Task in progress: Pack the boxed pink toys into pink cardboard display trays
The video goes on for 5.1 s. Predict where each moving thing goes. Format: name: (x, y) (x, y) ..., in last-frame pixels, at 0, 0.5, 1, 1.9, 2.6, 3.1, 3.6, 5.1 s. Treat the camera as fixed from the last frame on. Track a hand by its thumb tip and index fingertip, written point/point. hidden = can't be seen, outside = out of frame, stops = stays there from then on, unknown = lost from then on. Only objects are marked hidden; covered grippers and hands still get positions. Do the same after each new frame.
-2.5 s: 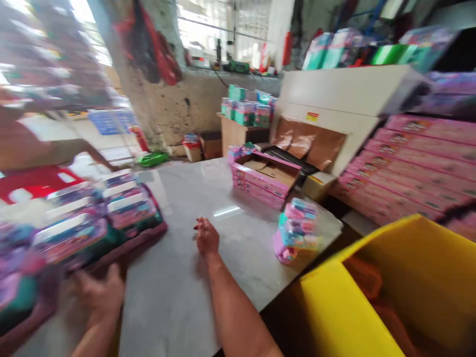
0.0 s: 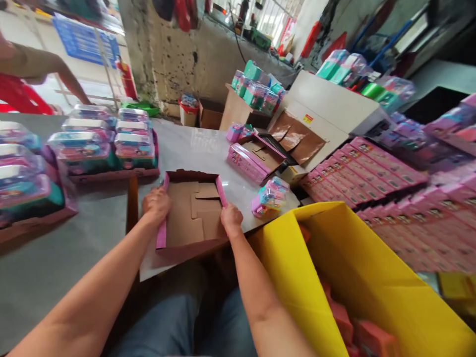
open pink cardboard display tray: (193, 211) (194, 216) (195, 220) (193, 218) (194, 219) stops
pink toy in clear-lidded box: (266, 202) (263, 205) (190, 187) (183, 181) (187, 179) (186, 179) (183, 180) hidden
right hand: (224, 210)/(225, 210) (273, 208)/(271, 190) (196, 192)/(197, 172) (177, 189)/(195, 178) (220, 193)/(221, 192) (251, 181)/(261, 175) (234, 216)/(234, 205) unknown

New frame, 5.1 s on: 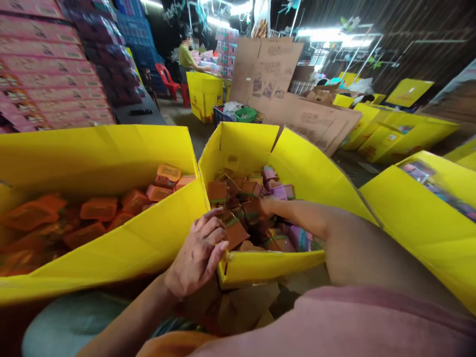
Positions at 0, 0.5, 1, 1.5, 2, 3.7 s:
pink toy in clear-lidded box: hidden hidden (225, 147) hidden outside hidden
left hand: (223, 245)/(229, 247) (225, 253)/(225, 248) (206, 252)/(208, 224) unknown

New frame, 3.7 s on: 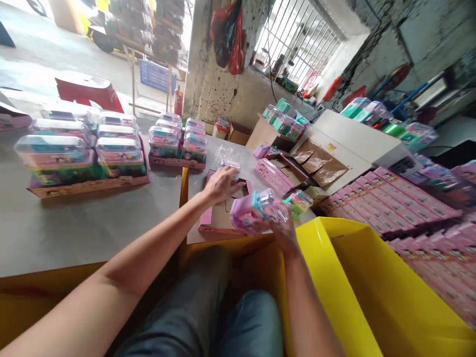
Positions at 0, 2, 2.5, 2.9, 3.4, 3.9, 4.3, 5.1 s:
pink toy in clear-lidded box: (227, 178) (224, 177) (223, 176) (223, 178) (221, 176) (221, 174) (227, 167) (227, 167)
pink toy in clear-lidded box: hidden (239, 202) (251, 189) (245, 186) stops
left hand: (242, 188)/(239, 177) (231, 177)/(239, 166) (228, 171)/(237, 164) (232, 183)/(236, 168) (233, 174)/(236, 169) (230, 175)/(234, 167) (246, 228)/(242, 213) (235, 220)/(231, 220)

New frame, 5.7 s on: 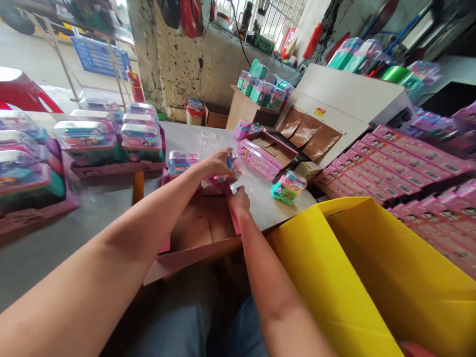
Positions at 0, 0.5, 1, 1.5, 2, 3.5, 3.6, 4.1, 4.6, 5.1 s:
open pink cardboard display tray: (201, 220) (199, 209) (196, 209) (197, 208) (202, 217) (194, 214) stops
pink toy in clear-lidded box: (183, 166) (183, 166) (183, 166) (185, 160) (181, 170) (185, 175) (186, 175) (185, 175) (189, 174) (190, 173)
left hand: (235, 177)/(234, 149) (232, 172)/(223, 152) (220, 175)/(223, 149) (198, 162)/(184, 132) (172, 193)/(172, 187) (201, 176)/(205, 147) (202, 177)/(207, 152) (200, 174)/(204, 153) (209, 177)/(204, 155) (207, 178)/(206, 154)
right hand: (228, 189)/(237, 191) (232, 190)/(233, 194) (235, 194)/(234, 192) (221, 184)/(237, 165) (187, 172)/(181, 143) unknown

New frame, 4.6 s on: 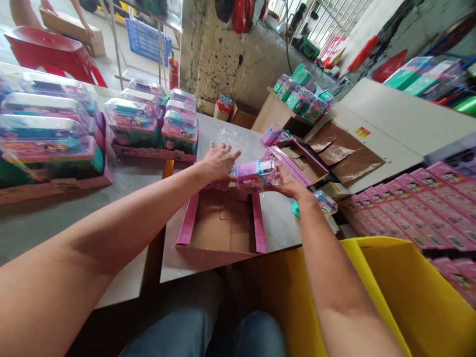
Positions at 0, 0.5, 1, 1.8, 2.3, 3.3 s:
open pink cardboard display tray: (222, 218) (222, 218) (222, 218) (222, 218) (222, 218) (233, 215)
pink toy in clear-lidded box: (257, 176) (255, 176) (251, 174) (245, 177) (245, 177) (251, 176)
left hand: (238, 180)/(238, 156) (236, 180)/(239, 155) (229, 181)/(240, 155) (233, 179)/(241, 155) (238, 169)/(238, 152) (247, 233)/(254, 218)
right hand: (262, 187)/(270, 164) (235, 186)/(231, 178) (232, 188)/(227, 186) (237, 186)/(238, 168) (238, 189)/(236, 165) (254, 181)/(259, 170)

